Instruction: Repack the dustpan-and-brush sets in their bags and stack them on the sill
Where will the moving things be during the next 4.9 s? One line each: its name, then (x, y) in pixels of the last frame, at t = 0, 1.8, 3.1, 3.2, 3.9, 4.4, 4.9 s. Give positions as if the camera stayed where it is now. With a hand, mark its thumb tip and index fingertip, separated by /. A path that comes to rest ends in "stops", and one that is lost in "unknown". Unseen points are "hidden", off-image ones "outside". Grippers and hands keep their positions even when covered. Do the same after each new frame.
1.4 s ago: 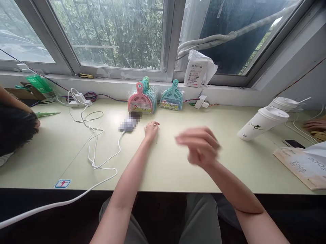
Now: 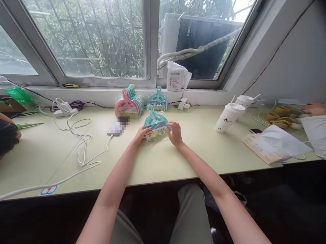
teal dustpan: (155, 122) (170, 125) (170, 139) (169, 138) (155, 130) (157, 137) (159, 138)
teal brush with blue bristles: (155, 124) (172, 125) (165, 141) (165, 140) (191, 128) (184, 140) (180, 137)
colorful paper label: (157, 133) (177, 128) (205, 130) stops
clear plastic bag: (156, 126) hidden (132, 130) stops
right hand: (166, 128)/(166, 126) (178, 124)/(182, 123) (166, 128)/(165, 129) (167, 128)/(166, 130) (194, 118)/(189, 122) (181, 131)/(184, 131) (178, 129)/(180, 129)

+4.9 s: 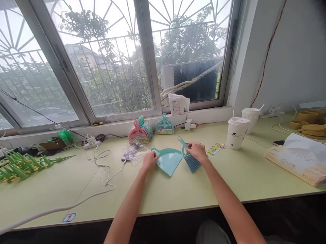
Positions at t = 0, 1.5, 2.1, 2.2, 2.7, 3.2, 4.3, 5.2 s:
teal dustpan: (168, 161) (178, 157) (157, 146) (157, 147) (162, 150) (164, 147) (166, 146) (169, 154)
teal brush with blue bristles: (190, 157) (179, 158) (159, 146) (159, 148) (163, 151) (164, 148) (166, 145) (169, 153)
colorful paper label: (216, 148) (216, 148) (191, 145) (191, 148) (188, 145) (171, 146) (170, 151) (175, 156)
clear plastic bag: (135, 153) (135, 153) (135, 153) (135, 153) (135, 153) (135, 153) (135, 153) (143, 156)
left hand: (158, 156)/(157, 159) (169, 151)/(165, 144) (155, 151)/(154, 149) (153, 150)/(152, 148) (155, 147)/(158, 147) (164, 149)/(161, 146) (163, 152)/(161, 144) (154, 156)/(153, 154)
right hand: (186, 149)/(188, 149) (174, 149)/(174, 148) (198, 150)/(194, 148) (198, 149)/(193, 148) (187, 150)/(187, 150) (167, 154)/(166, 148) (173, 148)/(173, 148) (177, 153)/(177, 151)

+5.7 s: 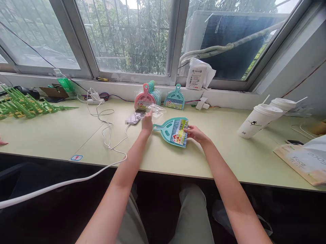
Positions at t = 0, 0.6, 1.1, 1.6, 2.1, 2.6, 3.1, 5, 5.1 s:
teal dustpan: (173, 131) (176, 126) (184, 116) (179, 116) (184, 115) (187, 116) (181, 115) (182, 118) (186, 115)
teal brush with blue bristles: (173, 130) (176, 126) (184, 117) (179, 116) (184, 115) (187, 116) (182, 116) (182, 119) (186, 116)
colorful paper label: (181, 133) (182, 129) (188, 122) (182, 123) (186, 123) (189, 122) (184, 122) (182, 125) (185, 122)
clear plastic bag: (155, 112) (157, 116) (167, 105) (175, 109) (184, 112) (187, 115) (182, 117) (183, 119) (186, 117)
left hand: (152, 120)/(149, 110) (157, 124)/(163, 113) (158, 112)/(146, 110) (172, 119)/(173, 117) (181, 123)/(182, 120) (183, 126)/(180, 121) (177, 122)/(175, 118) (179, 125)/(168, 112) (180, 128)/(169, 111)
right hand: (183, 131)/(181, 129) (184, 128)/(184, 126) (190, 122)/(191, 121) (185, 122)/(186, 121) (188, 121)/(190, 121) (191, 122)/(192, 122) (187, 121)/(186, 122) (190, 124)/(192, 121) (192, 123)/(195, 121)

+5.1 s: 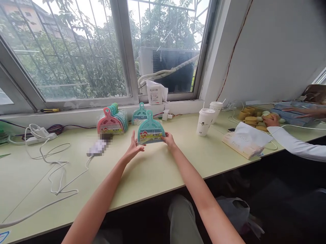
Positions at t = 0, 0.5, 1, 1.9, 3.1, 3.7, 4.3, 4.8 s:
teal dustpan: (151, 131) (141, 135) (120, 124) (105, 128) (106, 125) stops
teal brush with blue bristles: (151, 131) (142, 136) (120, 126) (106, 129) stops
colorful paper label: (151, 137) (141, 142) (119, 131) (107, 134) stops
clear plastic bag: (151, 132) (141, 137) (119, 126) (105, 130) (106, 127) stops
teal dustpan: (141, 114) (141, 114) (141, 114) (141, 114) (141, 114) (142, 118) (140, 139) (134, 135)
teal brush with blue bristles: (141, 116) (141, 116) (141, 116) (141, 116) (141, 116) (142, 119) (141, 140) (135, 136)
colorful paper label: (138, 121) (138, 121) (138, 121) (138, 121) (138, 121) (140, 124) (143, 147) (140, 140)
clear plastic bag: (141, 116) (141, 116) (141, 116) (141, 116) (141, 116) (141, 119) (141, 141) (134, 137)
left hand: (146, 145)/(134, 131) (131, 140)/(130, 141) (110, 148)/(84, 144) (103, 153)/(91, 147) (115, 143)/(110, 137) (117, 142)/(118, 138) (135, 142)/(137, 140) (130, 140)/(131, 139)
right hand: (159, 136)/(162, 134) (151, 143)/(153, 138) (131, 132)/(132, 127) (120, 132)/(120, 126) (120, 126)/(126, 118) (147, 123)/(149, 124) (153, 138)/(151, 135) (145, 141)/(146, 146)

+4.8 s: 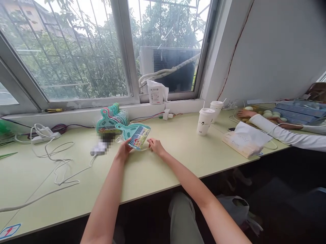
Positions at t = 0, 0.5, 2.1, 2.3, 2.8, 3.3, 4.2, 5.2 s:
teal dustpan: (135, 134) (145, 137) (148, 139) (156, 146) (157, 147) (149, 144) (147, 149) (164, 148)
teal brush with blue bristles: (137, 135) (145, 137) (149, 142) (156, 149) (152, 149) (166, 138) (170, 146) (163, 150)
colorful paper label: (141, 139) (150, 142) (186, 136) (188, 142) stops
clear plastic bag: (136, 136) (145, 139) (128, 143) stops
right hand: (147, 140)/(147, 145) (151, 139)/(155, 136) (187, 132)/(175, 130) (173, 129)/(167, 133) (155, 136)/(157, 141) (167, 128)/(163, 134) (169, 138)/(172, 139) (157, 144)/(158, 144)

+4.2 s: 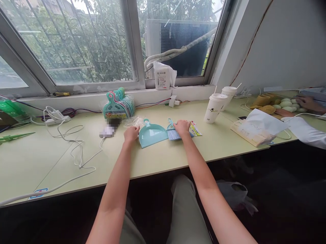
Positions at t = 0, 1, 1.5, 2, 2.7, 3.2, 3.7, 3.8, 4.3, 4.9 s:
teal dustpan: (152, 134) (169, 133) (168, 136) (167, 135) (167, 134) (166, 133) (166, 134) (166, 133) (161, 128) (148, 126)
teal brush with blue bristles: (175, 132) (168, 135) (169, 137) (169, 137) (168, 136) (167, 135) (167, 135) (167, 135) (162, 130) (149, 128)
colorful paper label: (195, 129) (195, 129) (195, 129) (195, 129) (195, 129) (195, 129) (195, 129) (195, 129) (195, 129) (181, 128)
left hand: (140, 126)/(138, 135) (155, 132)/(156, 130) (152, 134)/(154, 125) (142, 129)/(147, 125) (152, 134)/(157, 132) (151, 133)/(156, 133) (151, 134)/(157, 136) (151, 134)/(158, 135) (163, 130)/(157, 120) (144, 127)/(141, 124)
right hand: (174, 124)/(177, 125) (162, 129)/(163, 129) (160, 132)/(161, 132) (161, 134)/(160, 133) (159, 133)/(159, 132) (159, 132)/(159, 131) (160, 133)/(160, 132) (160, 133)/(160, 132) (161, 121)/(161, 121) (170, 130)/(164, 131)

